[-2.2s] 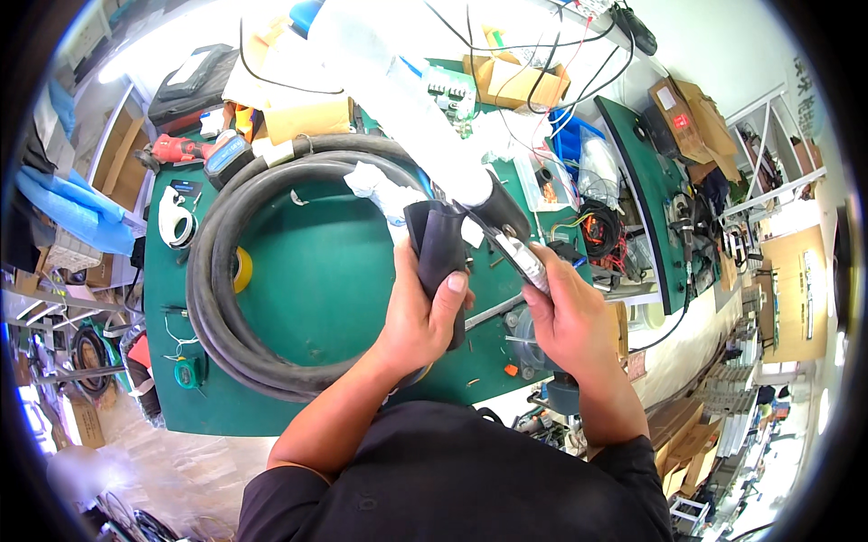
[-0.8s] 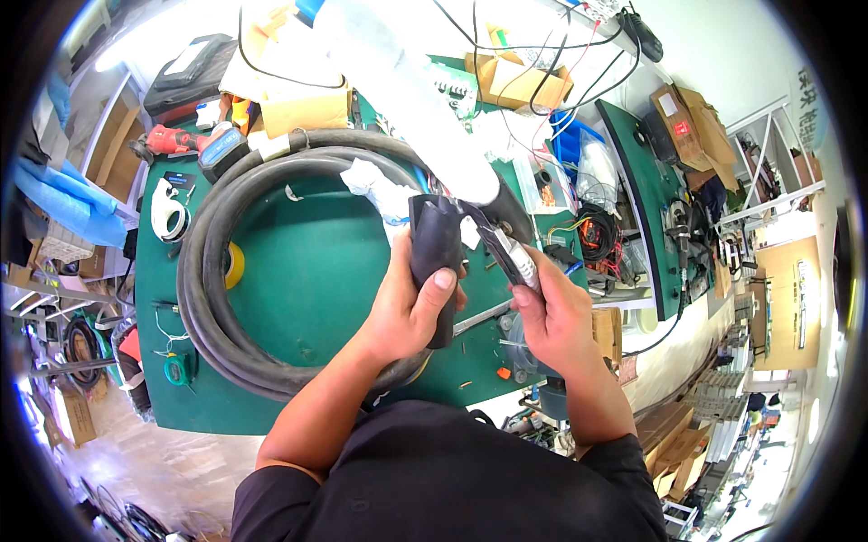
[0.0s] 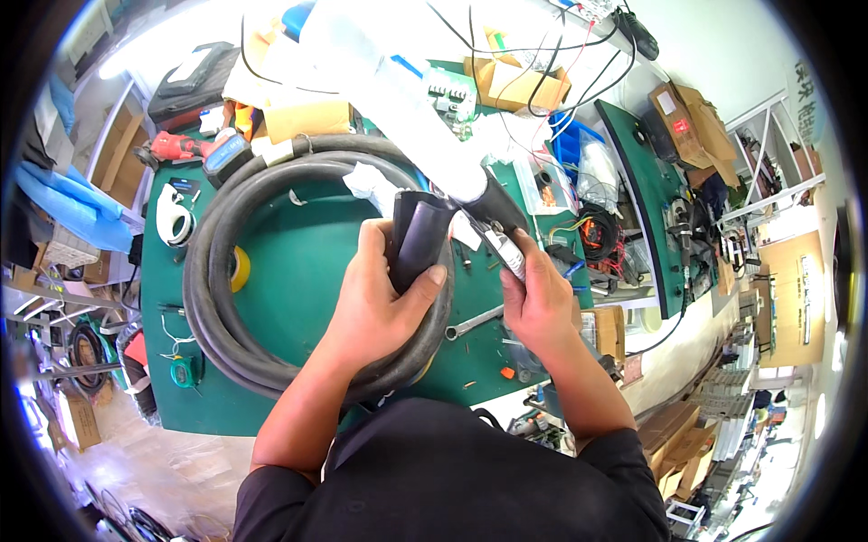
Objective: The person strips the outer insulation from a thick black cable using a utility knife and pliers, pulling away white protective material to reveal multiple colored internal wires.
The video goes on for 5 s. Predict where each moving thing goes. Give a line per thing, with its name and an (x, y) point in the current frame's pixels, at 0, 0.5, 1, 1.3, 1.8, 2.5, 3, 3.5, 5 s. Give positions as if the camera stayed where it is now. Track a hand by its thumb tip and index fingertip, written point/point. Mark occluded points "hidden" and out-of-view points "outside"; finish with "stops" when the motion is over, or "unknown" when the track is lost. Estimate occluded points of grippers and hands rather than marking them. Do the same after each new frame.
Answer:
silver utility knife: (503, 251) (483, 253) (475, 242) (467, 261) (469, 272) (491, 289) (490, 284) (498, 289) (471, 274)
short black insulation sleeve: (418, 248) (399, 228) (368, 247) (368, 254) (373, 267) (389, 258) (415, 250) (417, 251) (416, 217)
thick black coiled cable: (496, 206) (495, 211) (493, 201) (494, 209) (493, 223) (505, 226) (520, 223) (514, 226) (498, 221)
white protective wrapping tape: (407, 119) (385, 123) (400, 110) (411, 118) (416, 135) (438, 136) (465, 133) (463, 140) (456, 132)
left hand: (436, 269)/(406, 231) (411, 232)/(365, 114) (409, 212)/(380, 84) (410, 224)/(388, 90) (411, 239)/(392, 106) (431, 231)/(417, 101) (452, 226)/(444, 101) (449, 229)/(441, 102) (437, 216)/(445, 94)
right hand: (498, 272)/(520, 227) (479, 272)/(509, 228) (467, 269)/(498, 226) (459, 290)/(488, 249) (461, 305)/(489, 266) (474, 317)/(507, 279) (475, 309)/(508, 273) (481, 319)/(517, 280) (459, 312)/(495, 269)

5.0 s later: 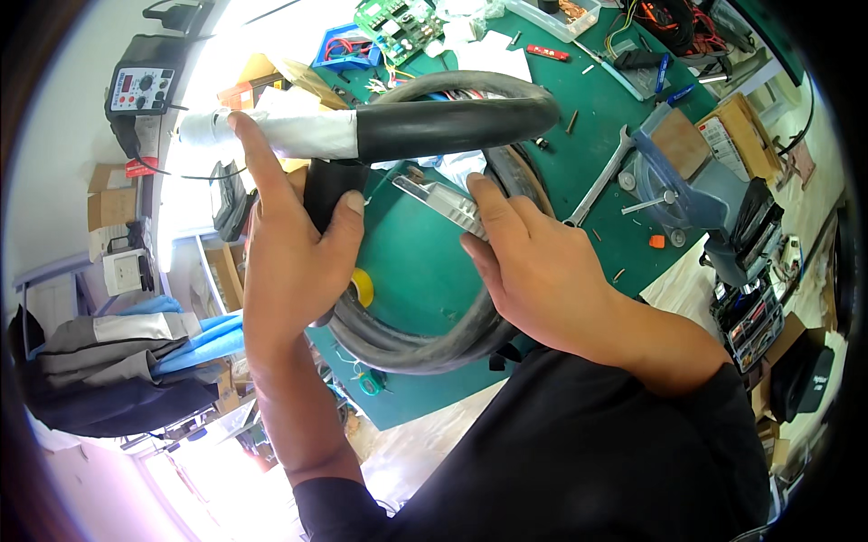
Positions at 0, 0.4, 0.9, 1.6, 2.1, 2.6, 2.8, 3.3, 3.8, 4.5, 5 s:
silver utility knife: (454, 207) (451, 214) (452, 203) (460, 219) (491, 179) (530, 162) (532, 159) (527, 159) (521, 158) (507, 136) (529, 152)
short black insulation sleeve: (327, 224) (313, 267) (308, 260) (326, 275) (389, 219) (399, 156) (404, 156) (403, 151) (407, 161) (409, 149) (418, 151)
thick black coiled cable: (434, 127) (436, 134) (442, 132) (456, 145) (484, 103) (506, 78) (515, 72) (512, 71) (517, 74) (516, 62) (531, 66)
white protective wrapping tape: (279, 133) (269, 140) (283, 124) (291, 139) (300, 86) (314, 43) (323, 37) (322, 36) (326, 39) (320, 24) (332, 21)
left hand: (346, 202)/(243, 124) (340, 210)/(293, 91) (343, 201)/(314, 86) (378, 222)/(332, 89) (397, 178)/(357, 45) (394, 149)/(401, 10) (400, 142)/(411, 4) (391, 138)/(407, 5) (387, 143)/(408, 12) (388, 127)/(407, 1) (405, 126)/outside
right hand: (478, 252)/(474, 183) (480, 254)/(479, 185) (471, 237)/(479, 183) (481, 261)/(501, 230) (510, 222)/(521, 161) (536, 202)/(549, 138) (531, 197)/(544, 136) (531, 197)/(547, 134) (536, 193)/(549, 125) (528, 179)/(539, 112) (547, 194)/(564, 127)

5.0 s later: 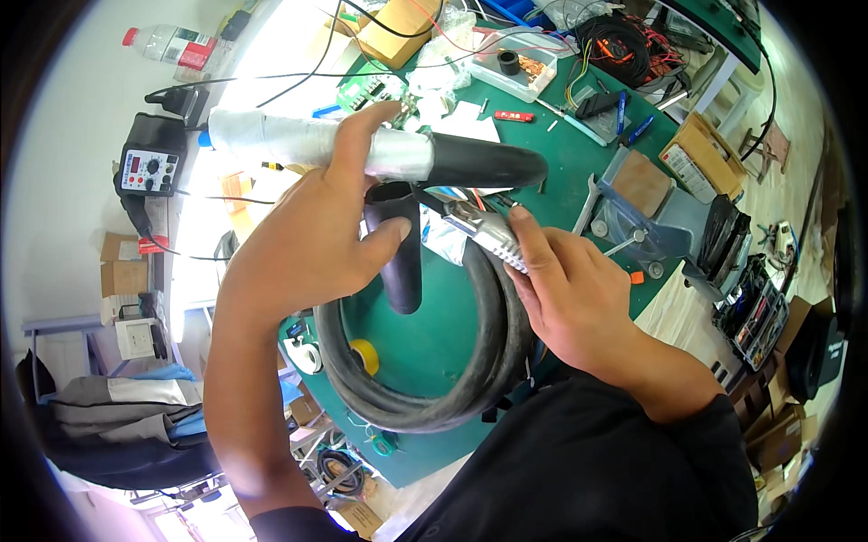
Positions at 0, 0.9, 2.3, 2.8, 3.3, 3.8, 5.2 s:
silver utility knife: (491, 236) (481, 219) (500, 224) (552, 294) (607, 220) (558, 156) (497, 275)
short black insulation sleeve: (399, 249) (400, 252) (399, 262) (405, 265) (407, 324) (441, 377) (448, 436)
thick black coiled cable: (483, 163) (485, 161) (486, 167) (487, 176) (473, 264) (480, 315) (527, 356)
white protective wrapping tape: (319, 142) (319, 139) (322, 150) (321, 163) (344, 271) (391, 343) (509, 420)
left hand: (387, 228)/(390, 109) (387, 228)/(386, 116) (392, 242)/(390, 121) (394, 259)/(391, 134) (402, 338)/(385, 268) (435, 382)/(411, 342) (424, 464)/(427, 463)
right hand: (513, 267)/(515, 212) (504, 258)/(505, 200) (518, 269)/(520, 205) (554, 331)/(560, 288) (601, 273)/(609, 250) (553, 195)/(560, 196) (458, 338)/(458, 326)

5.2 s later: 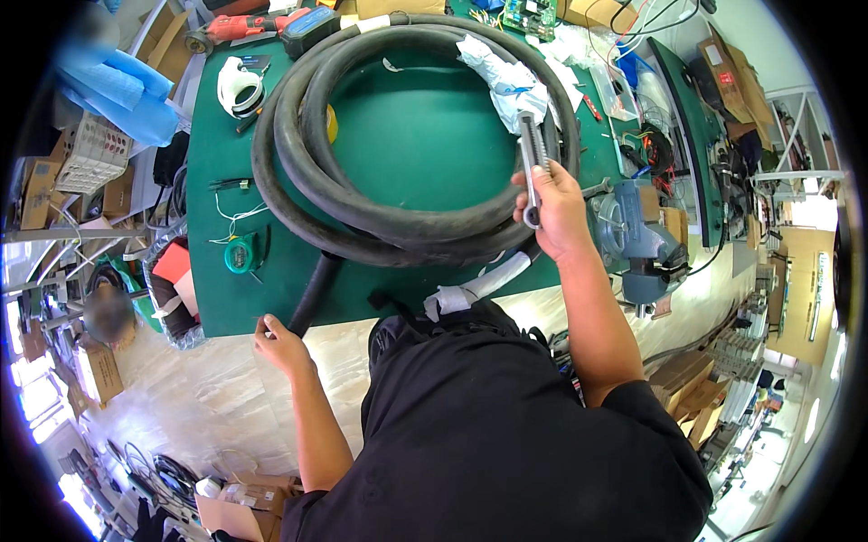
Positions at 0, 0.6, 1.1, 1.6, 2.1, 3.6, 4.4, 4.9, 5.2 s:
silver utility knife: (530, 165) (472, 130) stops
short black insulation sleeve: (313, 295) (269, 288) (259, 273) stops
thick black coiled cable: (545, 233) (545, 233) (546, 237) (553, 242) (544, 242) (541, 238) (543, 240) (544, 245) (524, 265)
white protective wrapping tape: (477, 286) (477, 286) (482, 291) (516, 302) (467, 283) (479, 314) (513, 323) stops
left hand: (268, 316)/(263, 319) (287, 318)/(260, 310) (414, 306)/(398, 287) (513, 360)/(510, 356) (416, 292)/(414, 292) (492, 325)/(479, 322) (496, 333)/(476, 320) (495, 326)/(492, 318) (467, 336)/(460, 330)
right hand: (535, 166)/(524, 162) (538, 249)/(545, 236) (480, 279)/(468, 284) (509, 301)/(488, 304) (511, 340)/(497, 338) (450, 369)/(446, 365) (511, 389)/(504, 389) (522, 285)/(519, 288) (528, 313)/(519, 320)

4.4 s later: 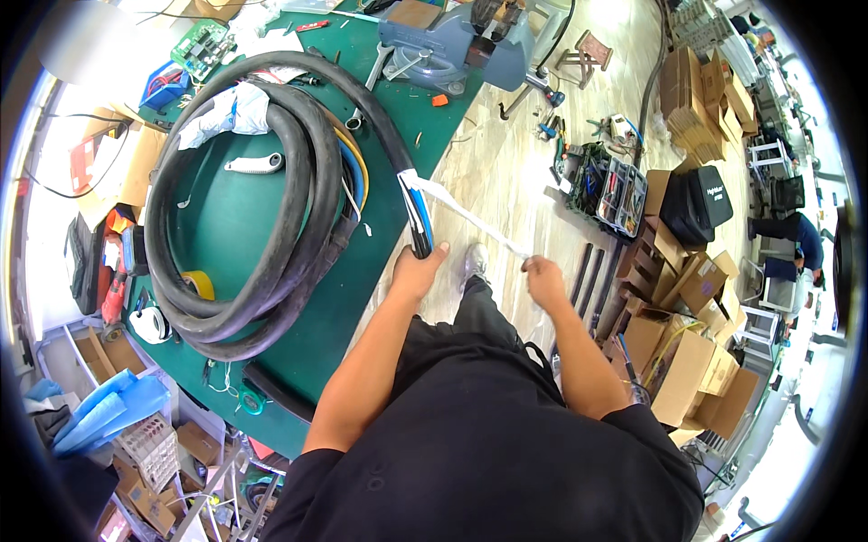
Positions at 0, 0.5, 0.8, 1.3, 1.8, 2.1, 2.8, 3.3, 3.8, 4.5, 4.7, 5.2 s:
silver utility knife: (255, 164) (255, 164) (255, 164) (255, 164) (255, 164) (255, 164) (255, 164) (241, 167) (241, 152) (481, 159) (440, 171) (432, 179)
thick black coiled cable: (392, 145) (389, 151) (393, 182) (404, 183) stops
white protective wrapping tape: (468, 217) (434, 222) (440, 226) (451, 251) (463, 245) (465, 231) (442, 232) (432, 231) (431, 222) stops
left hand: (446, 248)/(430, 253) (437, 246)/(432, 241) (428, 278)/(422, 277) (436, 277)/(435, 281) (434, 255)/(416, 247) (426, 221)/(440, 218) (432, 216)/(448, 222) (439, 223)/(451, 227) (442, 219)/(456, 221) (434, 210)/(450, 208) stops
right hand: (528, 264)/(526, 269) (413, 196)/(422, 196) (448, 205)/(454, 216) (454, 243)/(461, 250) (464, 255)/(467, 272) (472, 247)/(479, 263) (463, 199)/(457, 190) (253, 178)/(245, 154) (240, 148)/(237, 163) (503, 158)/(486, 152) (464, 160)/(440, 160) (456, 166)/(432, 162)

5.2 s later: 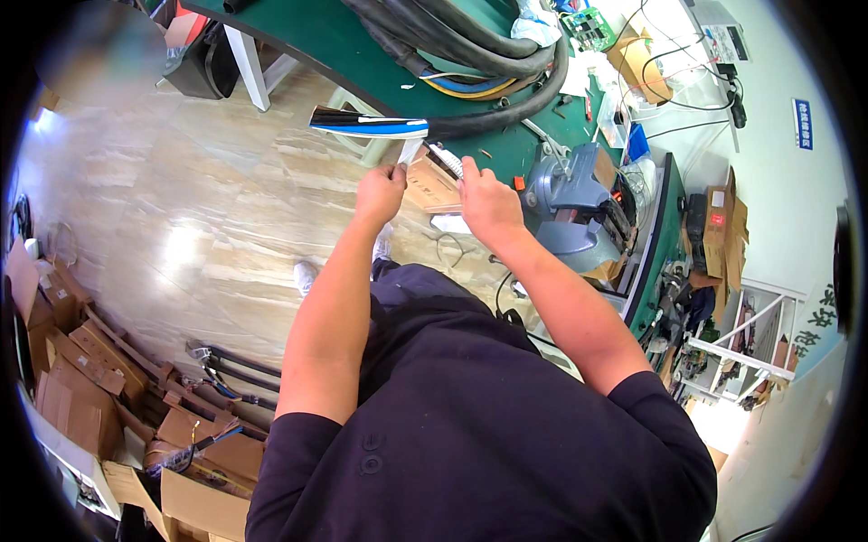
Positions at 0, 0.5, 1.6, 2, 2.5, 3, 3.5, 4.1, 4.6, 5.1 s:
silver utility knife: (449, 163) (459, 200) (446, 165) (442, 168) (448, 174) (446, 176) (447, 211) (433, 160) (445, 169) (444, 169)
white protective wrapping tape: (408, 153) (403, 158) (404, 151) (404, 152) (405, 157) (403, 158) (400, 164) (411, 165) stops
left hand: (404, 167)/(401, 185) (397, 171)/(388, 182) (394, 165)/(383, 175) (395, 164)/(385, 173) (396, 172)/(386, 183) (394, 172)/(384, 184) (389, 174)/(377, 185) (405, 178)/(398, 193) (405, 186)/(394, 196) (401, 187)/(389, 195)
right hand: (463, 186)/(469, 163) (466, 225)/(474, 199) (453, 193)/(463, 185) (459, 206)/(462, 197) (454, 202)/(464, 178) (458, 200)/(465, 181) (453, 234)/(459, 210) (459, 181)/(449, 153) (467, 192)/(465, 168) (468, 194)/(456, 162)

